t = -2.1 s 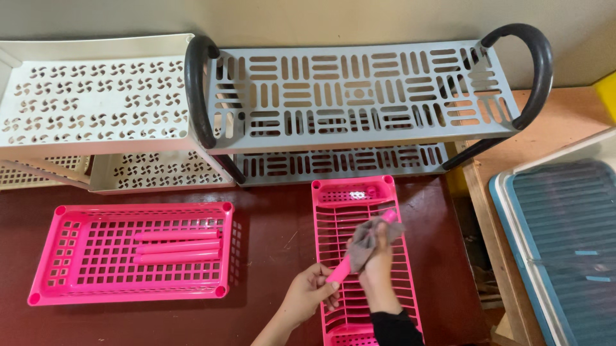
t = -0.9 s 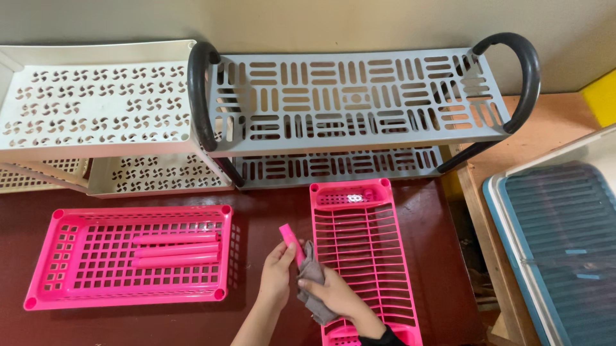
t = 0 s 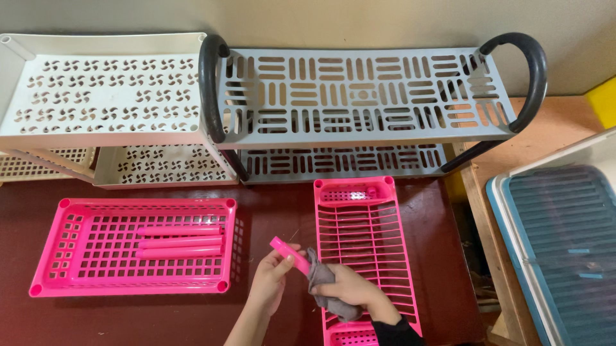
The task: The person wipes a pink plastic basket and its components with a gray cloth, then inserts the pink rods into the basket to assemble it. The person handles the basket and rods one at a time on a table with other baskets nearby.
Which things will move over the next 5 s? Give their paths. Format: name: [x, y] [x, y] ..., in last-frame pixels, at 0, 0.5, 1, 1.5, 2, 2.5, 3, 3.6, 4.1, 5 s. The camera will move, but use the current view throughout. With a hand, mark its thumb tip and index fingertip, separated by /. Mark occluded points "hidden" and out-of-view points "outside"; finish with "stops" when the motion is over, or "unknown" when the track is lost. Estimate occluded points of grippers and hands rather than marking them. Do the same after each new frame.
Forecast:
gray cloth: [329, 288] [354, 282] [327, 257] [378, 241] [356, 251] [366, 256] stops
pink plastic basket: [137, 246] [137, 246] [137, 246] [137, 246] [137, 246] [137, 246] [154, 247] [179, 253] [184, 257] [192, 256]
pink plastic rod: [308, 267] [321, 274] [330, 242] [351, 260] [291, 240] [271, 249] [243, 256] [274, 253] [258, 244] [142, 214]
left hand: [293, 255]/[297, 247] [298, 266]/[292, 259] [296, 258]/[298, 254] [321, 287]/[321, 280] [257, 268]/[259, 259] [221, 274]/[220, 258] [96, 267]/[59, 255] [118, 273]/[101, 257] [134, 272]/[104, 259] [118, 269]/[121, 264]
right hand: [315, 292]/[315, 284] [347, 295]/[340, 281] [349, 246]/[328, 241] [377, 228]/[377, 227] [350, 249]/[359, 220] [275, 243]/[277, 231] [247, 242]/[247, 242] [279, 244]/[280, 242] [254, 239]/[264, 232] [136, 216]/[147, 206]

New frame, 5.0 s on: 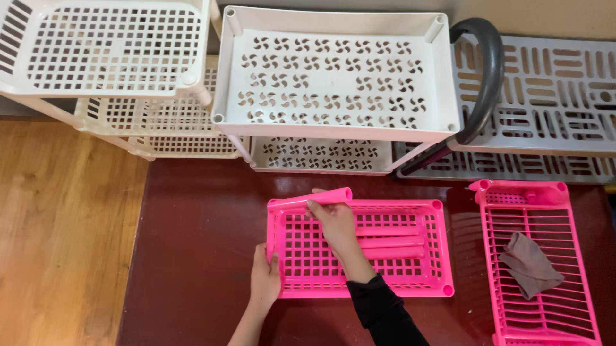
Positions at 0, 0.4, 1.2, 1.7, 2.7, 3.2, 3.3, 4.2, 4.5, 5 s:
pink plastic rod: [311, 200] [295, 195] [271, 200] [268, 199] [266, 194] stops
pink plastic rod: [383, 232] [383, 232] [383, 232] [383, 232] [383, 232] [387, 252] [391, 257] [500, 202] [496, 200] [488, 198]
pink plastic rod: [384, 242] [384, 242] [384, 242] [384, 242] [384, 242] [379, 262] stops
pink plastic rod: [385, 253] [385, 253] [385, 253] [385, 253] [385, 253] [381, 275] stops
left hand: [274, 252]/[273, 246] [276, 252]/[276, 249] [278, 252]/[278, 245] [277, 253]/[277, 246] [330, 258]/[327, 233] [330, 255]/[337, 237] [330, 253]/[338, 242] [405, 304]/[395, 264] [403, 302]/[389, 263] [402, 301]/[389, 260]
right hand: [311, 203]/[312, 192] [290, 200]/[297, 188] [262, 202]/[268, 189] [260, 200]/[272, 195] [393, 240]/[386, 221] [387, 260]/[383, 243] [388, 263]/[384, 244] [470, 197]/[477, 189] [467, 198]/[472, 188] [457, 201]/[469, 191]

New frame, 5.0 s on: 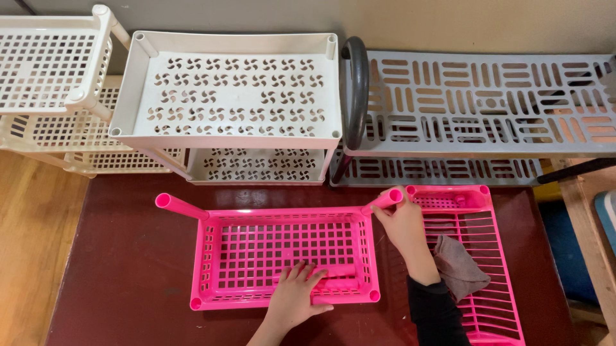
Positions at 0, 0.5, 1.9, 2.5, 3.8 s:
left hand: [331, 310]/[322, 269] [330, 309]/[322, 270] [329, 307]/[322, 269] [223, 252]/[204, 235] [190, 210]/[189, 198]
right hand: [374, 207]/[384, 197] [372, 206]/[380, 197] [368, 204]/[381, 198] [286, 259]/[300, 229] [262, 278]/[260, 262]

